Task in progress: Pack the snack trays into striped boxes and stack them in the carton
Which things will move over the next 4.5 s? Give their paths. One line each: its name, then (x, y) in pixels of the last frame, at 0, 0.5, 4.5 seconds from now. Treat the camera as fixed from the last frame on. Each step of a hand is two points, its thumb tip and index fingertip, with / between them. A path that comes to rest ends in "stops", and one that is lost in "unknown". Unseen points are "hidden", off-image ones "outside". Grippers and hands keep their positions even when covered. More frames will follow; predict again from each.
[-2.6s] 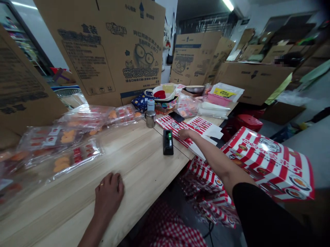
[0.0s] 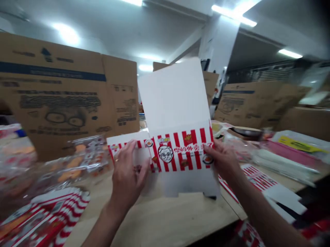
large red-and-white striped folding box: (175, 144) (153, 187) (132, 195)
left hand: (149, 160)/(141, 143) (144, 181)/(137, 182) (130, 168)/(124, 149)
right hand: (204, 146)/(200, 138) (179, 196)/(175, 189) (166, 153)/(167, 154)

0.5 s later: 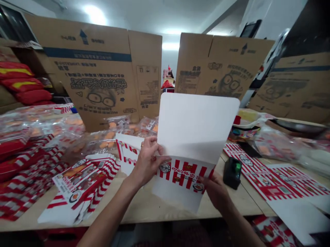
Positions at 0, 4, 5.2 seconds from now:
large red-and-white striped folding box: (181, 159) (192, 150) (171, 144)
left hand: (167, 155)/(161, 155) (155, 142)/(149, 125) (124, 144)/(104, 127)
right hand: (201, 174)/(196, 168) (192, 132)/(192, 133) (219, 136)/(223, 142)

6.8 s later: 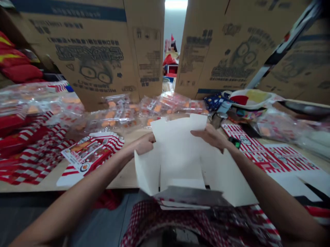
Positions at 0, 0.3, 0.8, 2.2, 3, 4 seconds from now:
large red-and-white striped folding box: (186, 165) (172, 179) (195, 191) (183, 189) (183, 188) (180, 177)
left hand: (157, 151)/(168, 144) (156, 155)/(171, 150) (165, 152)/(169, 152) (167, 167)/(163, 159) (167, 174)/(165, 151) (167, 175)/(165, 173)
right hand: (194, 135)/(192, 136) (197, 149)/(188, 144) (193, 156)/(179, 149) (211, 175)/(204, 148) (195, 167)/(195, 153) (214, 204)/(197, 175)

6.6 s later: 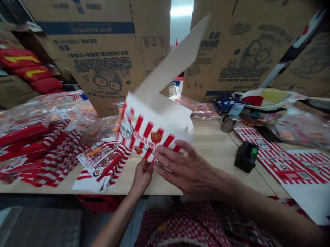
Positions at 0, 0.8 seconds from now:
large red-and-white striped folding box: (155, 127) (166, 131)
right hand: (176, 179)/(159, 169) (171, 166)/(163, 163)

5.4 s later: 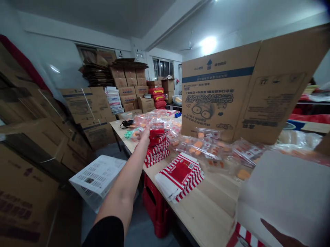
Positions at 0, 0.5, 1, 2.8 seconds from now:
bunch of packed striped snack boxes: (157, 133) (175, 143) (232, 172) hidden

